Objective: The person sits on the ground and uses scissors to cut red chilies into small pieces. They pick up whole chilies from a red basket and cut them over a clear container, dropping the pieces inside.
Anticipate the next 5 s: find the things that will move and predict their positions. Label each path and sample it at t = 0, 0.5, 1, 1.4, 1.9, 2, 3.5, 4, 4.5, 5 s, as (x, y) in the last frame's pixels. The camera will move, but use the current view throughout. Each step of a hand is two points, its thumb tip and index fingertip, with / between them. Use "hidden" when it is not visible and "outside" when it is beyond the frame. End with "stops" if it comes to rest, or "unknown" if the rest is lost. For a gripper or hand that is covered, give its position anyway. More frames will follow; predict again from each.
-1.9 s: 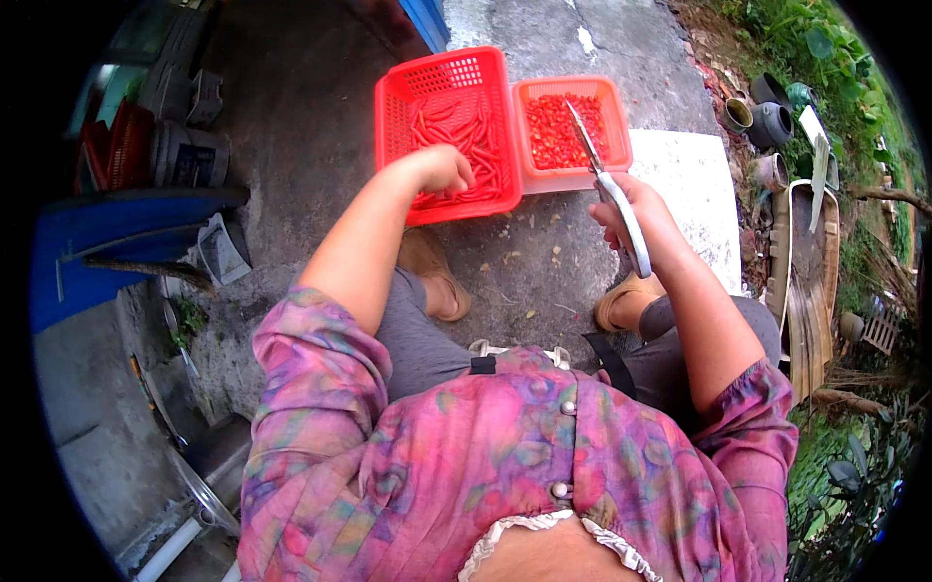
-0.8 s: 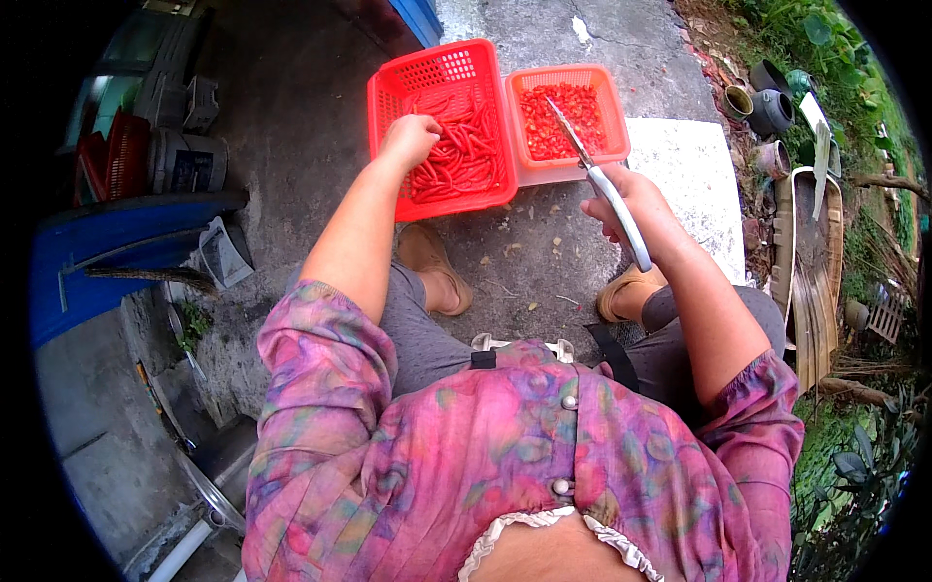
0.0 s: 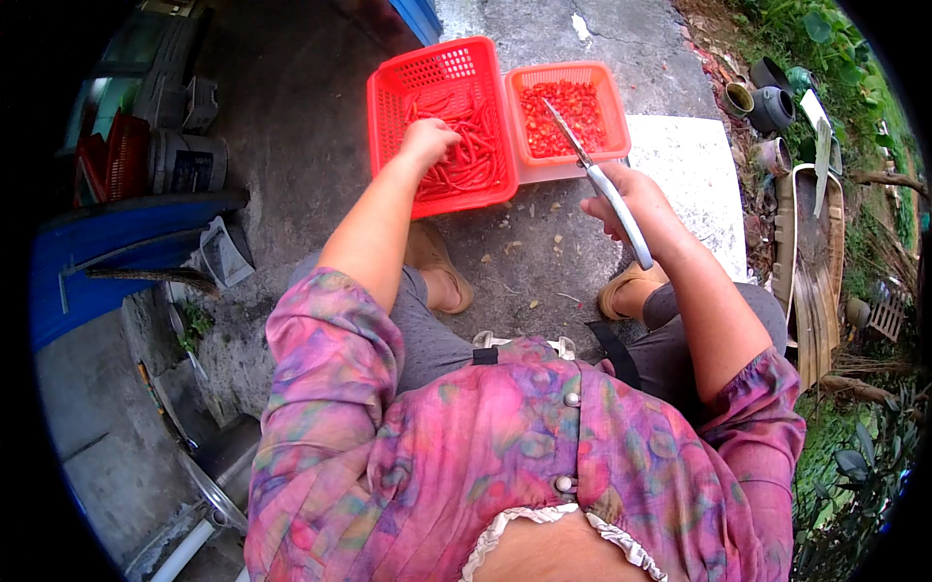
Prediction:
left hand: (456, 137)/(452, 142) (433, 135)/(425, 129) (437, 104)/(428, 105) (451, 105)/(442, 99) (446, 99)/(443, 99) (442, 97)/(439, 99) (525, 130)/(532, 138) (537, 133)/(543, 142) (541, 131)/(545, 145) (538, 120)/(543, 135)

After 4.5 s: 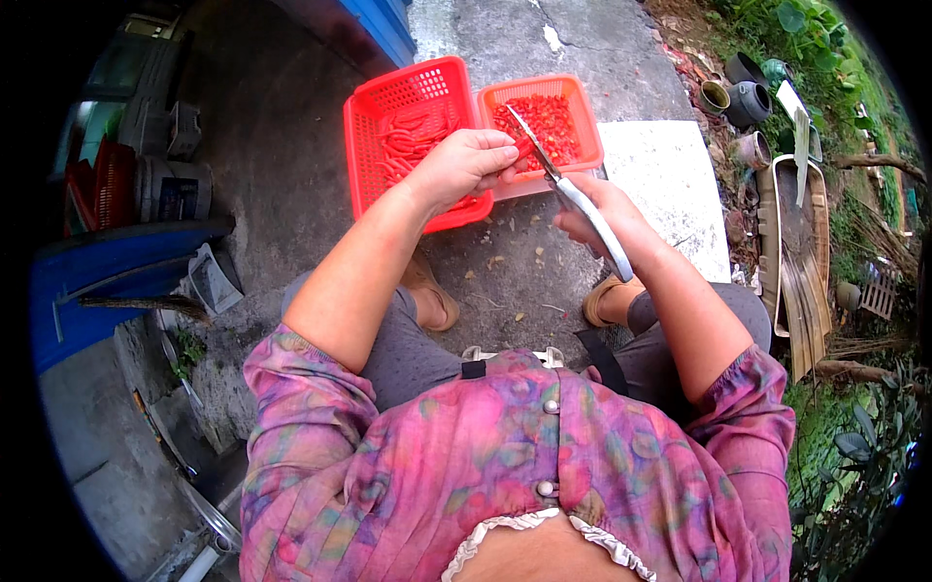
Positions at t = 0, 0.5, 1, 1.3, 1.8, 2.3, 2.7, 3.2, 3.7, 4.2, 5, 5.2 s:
scissors with gray-white handles: (556, 176) (561, 177) (559, 177) (558, 181) (565, 174) (562, 175) (554, 180) (557, 181) (576, 164) (565, 172) stops
left hand: (513, 149)/(518, 162) (509, 138)/(516, 153) (511, 148)/(518, 159) (513, 149)/(523, 156) (507, 144)/(513, 157) (508, 147)/(511, 160) (518, 154)/(521, 165) (516, 150)/(519, 161) (492, 115)/(483, 134) (425, 190)/(437, 175) (442, 190)/(437, 177) (435, 174)/(434, 166)

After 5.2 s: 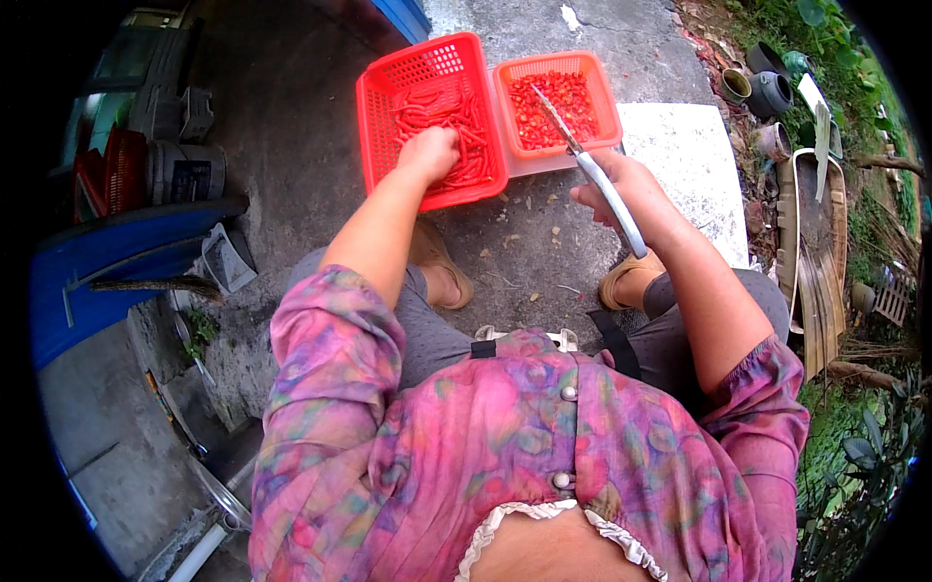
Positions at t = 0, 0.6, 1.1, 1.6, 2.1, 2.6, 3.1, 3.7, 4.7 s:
scissors with gray-white handles: (578, 151) (574, 152) (574, 155) (577, 154) (552, 162) (569, 155) (576, 155) (582, 150) (574, 154)
bunch of red chilies: hidden hidden hidden (453, 131) (499, 129) (528, 130) (527, 120) (523, 117) (534, 125)
left hand: (451, 150)/(449, 141) (420, 176)/(425, 172) (447, 147)/(456, 137) (437, 137)/(436, 129) (489, 139)/(491, 151) (522, 138)/(520, 151) (522, 125)/(521, 138) (522, 117)/(525, 131) (532, 131)/(536, 142)
right hand: (575, 196)/(576, 168) (571, 195)/(573, 173) (575, 199)/(580, 175) (576, 199)/(582, 177) (554, 208)/(550, 168) (572, 199)/(569, 169) (579, 194)/(573, 162) stops

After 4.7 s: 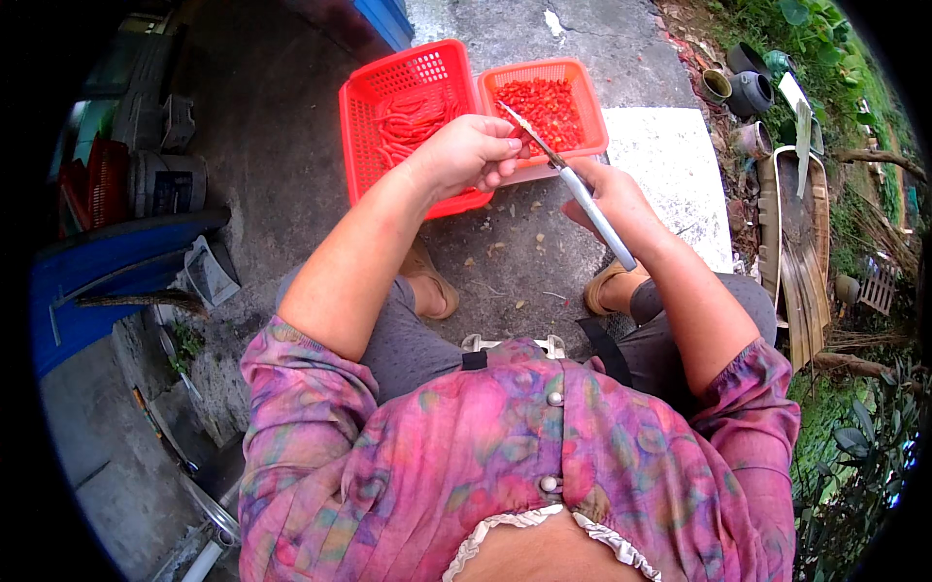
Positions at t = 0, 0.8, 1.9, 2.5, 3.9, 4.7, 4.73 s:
left hand: (518, 142)/(522, 153) (516, 141)/(514, 155) (524, 135)/(518, 156) (518, 132)/(518, 148) (421, 142)/(426, 132) (432, 142)/(429, 132) (433, 141)/(430, 131)

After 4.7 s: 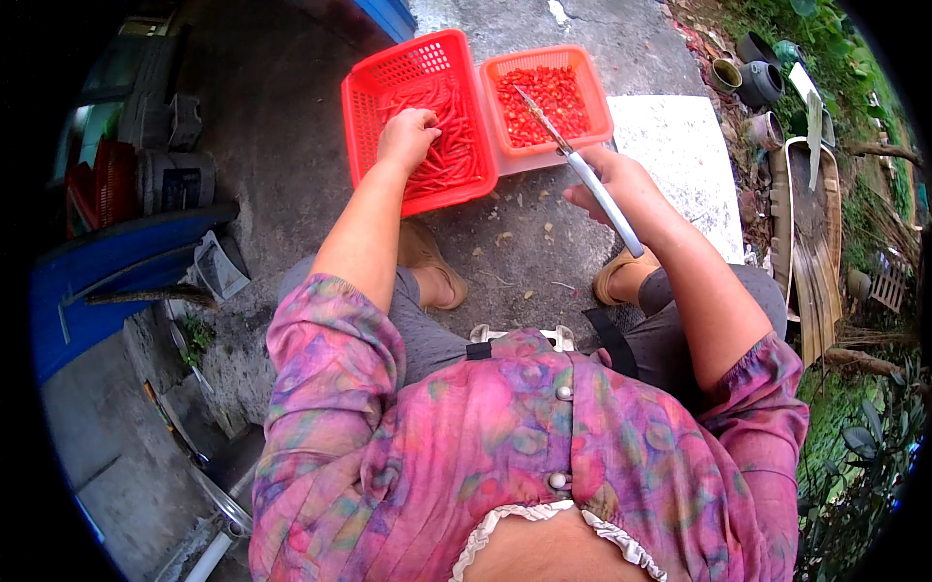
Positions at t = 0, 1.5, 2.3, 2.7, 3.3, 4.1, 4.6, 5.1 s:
bunch of red chilies: hidden (436, 123) (507, 124) (515, 117) (511, 114) (515, 111) (520, 121) (526, 124)
left hand: (438, 131)/(435, 121) (438, 131)/(430, 134) (499, 136)/(506, 142) (510, 127)/(514, 137) (507, 125)/(510, 138) (511, 120)/(515, 133) (518, 121)/(521, 135) (526, 118)/(524, 138)
right hand: (570, 193)/(572, 167) (569, 198)/(571, 171) (554, 198)/(552, 170) (563, 193)/(560, 165) (571, 195)/(565, 171) stops

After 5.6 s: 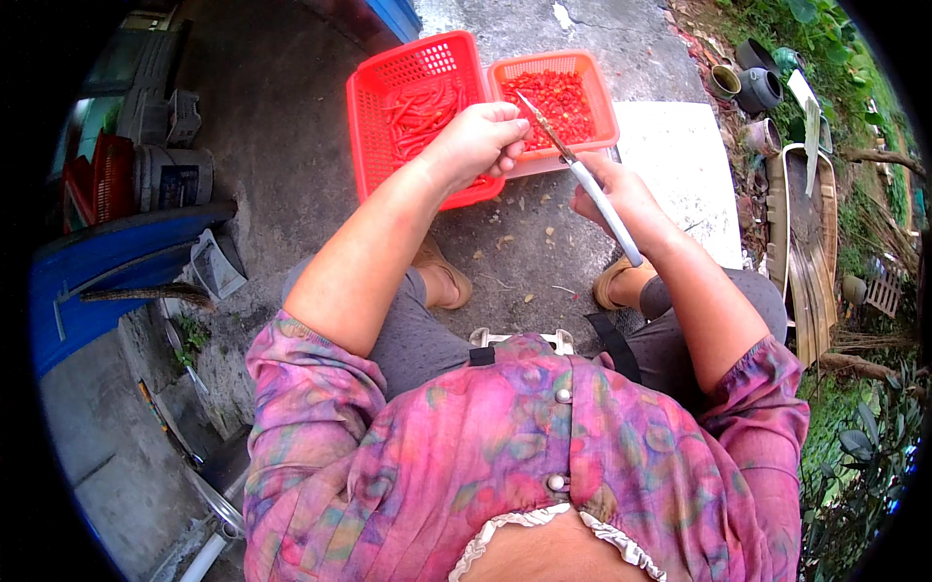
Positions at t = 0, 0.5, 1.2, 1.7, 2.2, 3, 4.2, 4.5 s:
left hand: (528, 123)/(527, 137) (524, 118)/(517, 137) (528, 128)/(527, 141) (533, 127)/(529, 145) (538, 123)/(533, 143) (432, 132)/(434, 141) (429, 148)/(427, 143) (459, 170)/(451, 161)
right hand: (575, 200)/(569, 166) (579, 200)/(578, 177) (576, 200)/(576, 176) (576, 202)/(578, 181) (578, 202)/(575, 183) (578, 193)/(579, 170) (577, 201)/(579, 184) (575, 200)/(580, 180)

